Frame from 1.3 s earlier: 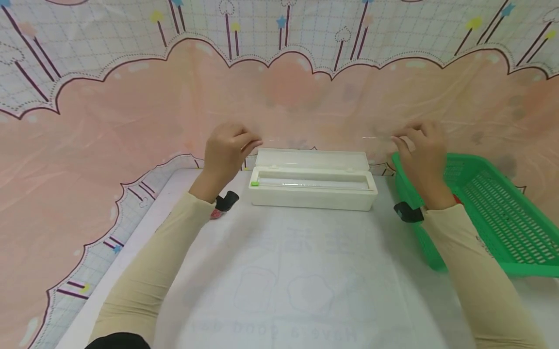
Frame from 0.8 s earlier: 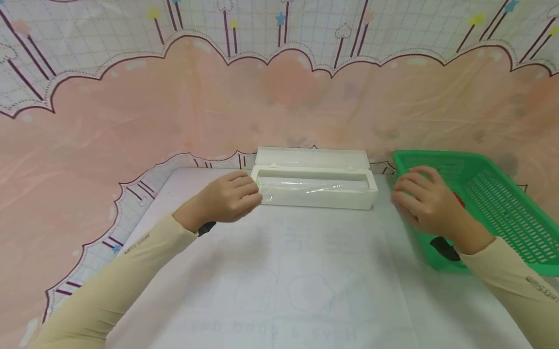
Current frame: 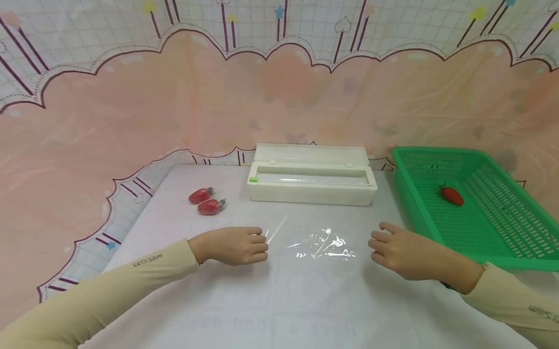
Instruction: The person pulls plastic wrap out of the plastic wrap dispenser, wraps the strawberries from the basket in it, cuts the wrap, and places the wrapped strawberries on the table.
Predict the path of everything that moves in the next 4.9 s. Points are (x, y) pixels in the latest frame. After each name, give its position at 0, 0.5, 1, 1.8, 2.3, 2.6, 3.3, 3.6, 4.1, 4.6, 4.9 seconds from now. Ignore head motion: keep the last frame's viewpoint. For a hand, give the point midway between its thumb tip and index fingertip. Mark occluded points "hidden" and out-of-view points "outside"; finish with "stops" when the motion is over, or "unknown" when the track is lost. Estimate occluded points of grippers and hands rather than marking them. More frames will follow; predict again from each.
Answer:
red strawberry: (452, 196) (452, 196) (452, 196) (452, 196) (452, 196) (452, 196) (452, 196) (452, 196) (452, 196) (441, 194) (434, 193)
right hand: (371, 253) (363, 262) (365, 263) (365, 269) (368, 229) (391, 192) (440, 166) (453, 165) unknown

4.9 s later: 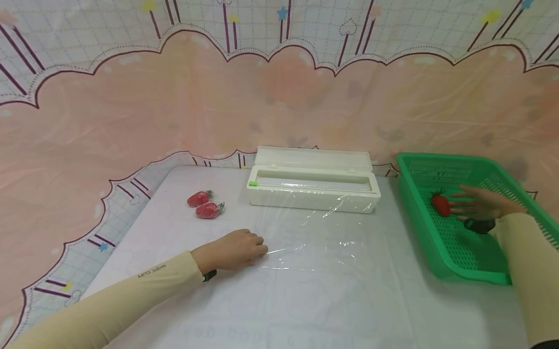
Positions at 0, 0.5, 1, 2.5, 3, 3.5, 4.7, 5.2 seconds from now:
red strawberry: (441, 205) (435, 204) (430, 204) (429, 192) hidden hidden (323, 232) (318, 246)
right hand: (448, 191) (441, 193) (430, 198) (426, 187) unknown

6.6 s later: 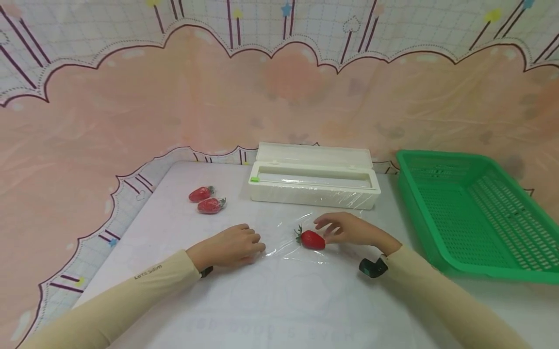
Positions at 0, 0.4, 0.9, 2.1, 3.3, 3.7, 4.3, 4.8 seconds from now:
clear plastic wrap sheet: (312, 231) (312, 230) (313, 231) (313, 223) stops
left hand: (252, 256) (249, 256) (250, 253) (254, 230) (302, 236) stops
right hand: (315, 235) (354, 261) (364, 266) (361, 242) (312, 235) stops

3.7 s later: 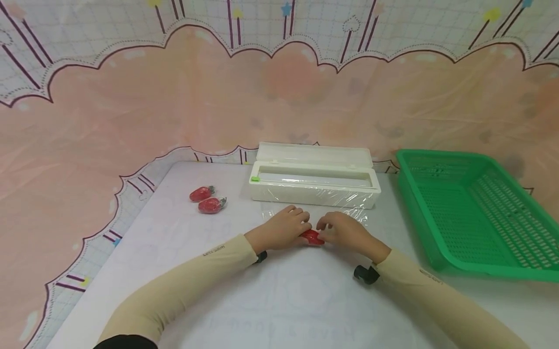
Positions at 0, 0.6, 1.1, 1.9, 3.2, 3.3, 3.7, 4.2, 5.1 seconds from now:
red strawberry: (312, 238) (314, 236) (314, 235) (314, 230) (314, 221) (314, 220) (316, 217) (318, 212) (316, 207)
clear plastic wrap sheet: (314, 221) (314, 218) (318, 219) (316, 215) (317, 209) (317, 209) (319, 209) (321, 205) (319, 199)
left hand: (302, 235) (304, 230) (302, 233) (302, 229) (304, 220) (304, 218) (305, 217) (307, 210) (307, 205)
right hand: (312, 235) (312, 238) (313, 236) (310, 232) (310, 221) (310, 221) (311, 219) (313, 213) (314, 207)

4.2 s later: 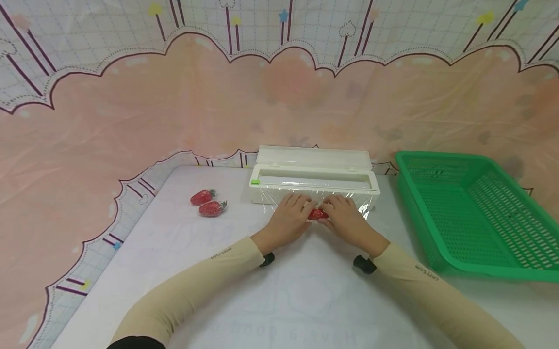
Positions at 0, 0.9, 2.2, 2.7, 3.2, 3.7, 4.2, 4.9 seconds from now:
clear plastic wrap sheet: (316, 206) (316, 202) (313, 206) (313, 206) (330, 213) stops
left hand: (307, 212) (307, 208) (302, 210) (299, 216) (266, 192) (256, 184) stops
right hand: (313, 216) (314, 209) (311, 210) (313, 216) (296, 206) (262, 185) (252, 184) (251, 183)

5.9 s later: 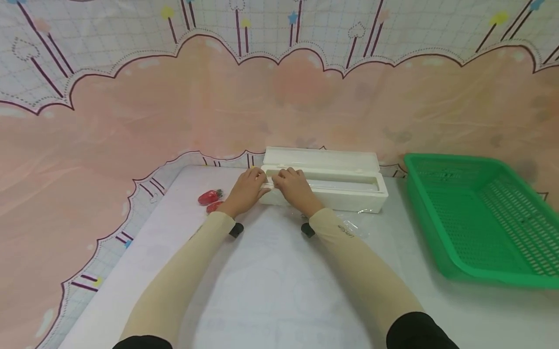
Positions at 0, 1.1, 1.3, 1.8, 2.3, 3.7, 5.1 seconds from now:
clear plastic wrap sheet: (336, 216) (336, 216) (336, 216) (336, 216) (336, 216) (336, 216) (318, 213)
left hand: (262, 186) (262, 186) (262, 185) (262, 186) (263, 185) (262, 185) (303, 208)
right hand: (269, 185) (292, 184) (297, 182) (307, 185) (321, 186) (368, 187) (321, 212)

